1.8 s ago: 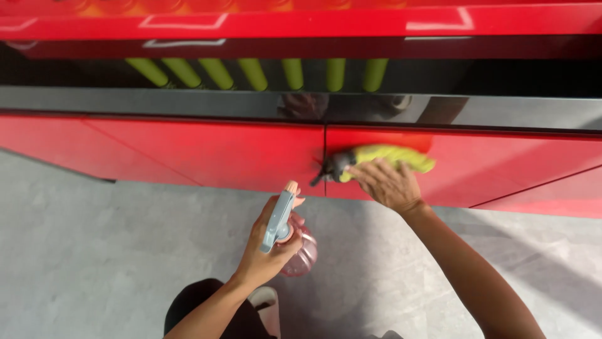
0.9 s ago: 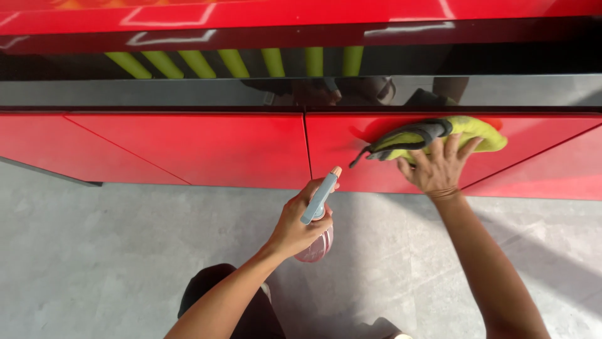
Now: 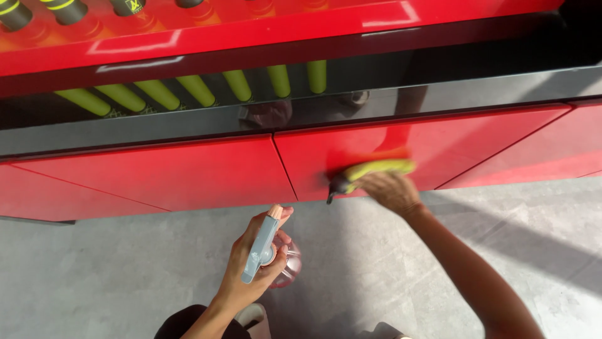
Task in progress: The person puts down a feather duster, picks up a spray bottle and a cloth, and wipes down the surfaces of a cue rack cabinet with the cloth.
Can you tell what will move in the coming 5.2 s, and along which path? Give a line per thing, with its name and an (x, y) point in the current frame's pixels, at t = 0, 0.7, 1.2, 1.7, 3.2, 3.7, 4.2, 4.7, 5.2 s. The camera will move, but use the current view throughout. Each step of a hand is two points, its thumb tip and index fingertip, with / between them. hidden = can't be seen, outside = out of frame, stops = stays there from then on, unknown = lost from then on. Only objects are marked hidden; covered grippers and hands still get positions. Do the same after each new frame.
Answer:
pink spray bottle with grey-blue trigger head: (274, 256) (278, 262) (280, 266) (277, 271) (150, 282) (114, 301) (134, 293) (221, 249) (211, 248)
yellow and grey cleaning cloth: (369, 173) (487, 134) (369, 161) (415, 179) (188, 176) (130, 159) (281, 189) (342, 150) (495, 116)
left hand: (285, 248)/(283, 210) (288, 258)/(287, 217) (288, 265)/(291, 224) (284, 265)/(289, 227) (163, 276)/(145, 239) (131, 292)/(108, 259) (148, 283)/(133, 248) (234, 245)/(221, 198) (228, 249)/(226, 203)
right hand: (363, 189)/(352, 179) (434, 142)/(476, 135) (350, 170)/(371, 158) (405, 180)/(420, 185) (219, 189)/(183, 184) (165, 176)/(110, 175) (295, 195)/(272, 191) (328, 173)/(322, 155) (444, 150)/(480, 123)

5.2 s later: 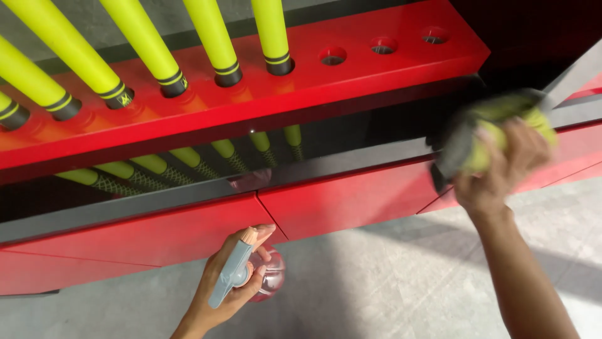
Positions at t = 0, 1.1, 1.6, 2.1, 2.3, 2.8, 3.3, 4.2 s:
pink spray bottle with grey-blue trigger head: (250, 273) (275, 277) (320, 266) (312, 268) (312, 271) (298, 297) outside outside
yellow and grey cleaning cloth: (491, 135) (403, 125) (390, 67) (411, 67) (408, 48) (427, 73) (152, 209) hidden
left hand: (263, 272)/(261, 229) (286, 269)/(283, 230) (331, 264)/(335, 226) (325, 267)/(327, 228) (325, 267)/(328, 230) (309, 295)/(310, 254) (295, 338)/(288, 302) outside
right hand: (451, 164)/(480, 141) (385, 151)/(385, 120) (359, 72)/(356, 46) (390, 68)/(394, 40) (370, 44)/(381, 18) (410, 99)/(407, 59) (165, 243)/(132, 218) unknown

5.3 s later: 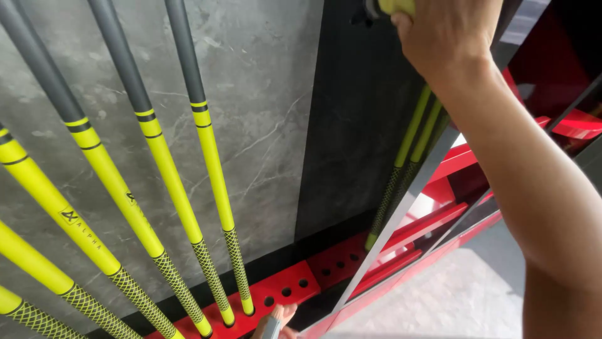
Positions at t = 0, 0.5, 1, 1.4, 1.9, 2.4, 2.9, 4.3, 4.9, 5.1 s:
pink spray bottle with grey-blue trigger head: (273, 326) (264, 306) (259, 301) (275, 305) (296, 300) (277, 295) (294, 284) (320, 275) (330, 310) (318, 306)
yellow and grey cleaning cloth: (388, 8) (449, 55) (378, 1) (343, 143) (382, 34) (375, 18) (330, 186) outside (374, 153) (367, 119)
left hand: (295, 337)/(292, 308) (272, 319)/(269, 289) (266, 309)/(261, 281) (292, 309)/(283, 281) (303, 301)/(298, 270) (285, 293)/(281, 270) (300, 280)/(300, 257) (335, 276)/(333, 244) (341, 309)/(342, 279) (329, 309)/(330, 278)
right hand: (385, 37)/outside (411, 145)/(395, 111) (344, 37)/outside (339, 167)/(333, 143) (373, 58)/(380, 26) (367, 31)/(383, 2) (333, 199)/(323, 181) (427, 21)/outside (356, 172)/(354, 148) (360, 137)/(349, 116)

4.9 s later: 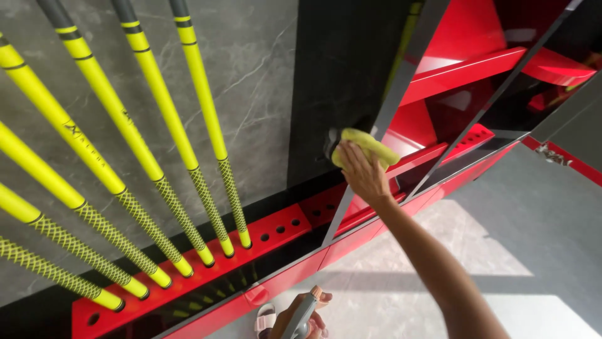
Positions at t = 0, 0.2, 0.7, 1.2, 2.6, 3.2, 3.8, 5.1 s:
pink spray bottle with grey-blue trigger head: (305, 321) (293, 316) (241, 289) (254, 281) hidden hidden (301, 310) (352, 267)
yellow and grey cleaning cloth: (361, 151) (354, 113) (315, 94) (328, 200) (325, 56) (309, 160) (397, 17) (449, 83)
left hand: (316, 320)/(319, 288) (304, 319)/(307, 287) (251, 290)/(251, 263) (264, 285)/(265, 258) unknown
right hand: (342, 170)/(339, 145) (346, 133)/(334, 110) (310, 113)/(304, 90) (319, 206)/(315, 189) (316, 81)/(306, 47) (310, 167)/(299, 147) (378, 31)/outside (441, 96)/(441, 82)

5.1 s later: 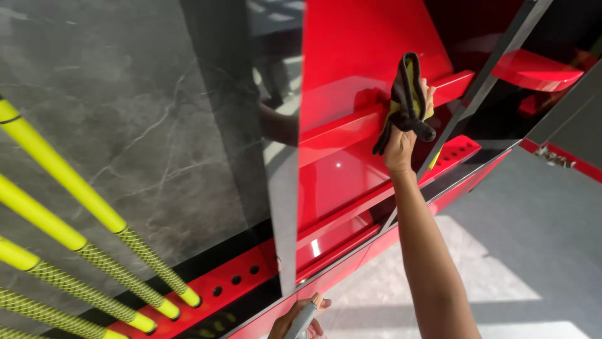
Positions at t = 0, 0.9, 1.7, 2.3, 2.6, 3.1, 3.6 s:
pink spray bottle with grey-blue trigger head: (304, 321) (349, 297) (374, 279) (363, 285) (379, 282) (367, 301) hidden
yellow and grey cleaning cloth: (407, 102) (339, 100) (392, 85) (392, 97) (445, 74) (331, 156) (310, 190)
left hand: (319, 319)/(320, 300) (361, 295)/(354, 268) (385, 278)/(373, 248) (370, 286)/(356, 247) (386, 282)/(373, 243) (373, 295)/(357, 260) unknown
right hand: (399, 118)/(400, 100) (330, 118)/(333, 99) (379, 98)/(382, 78) (377, 116)/(377, 100) (419, 98)/(440, 68) (330, 177)/(325, 156) (301, 200)/(288, 186)

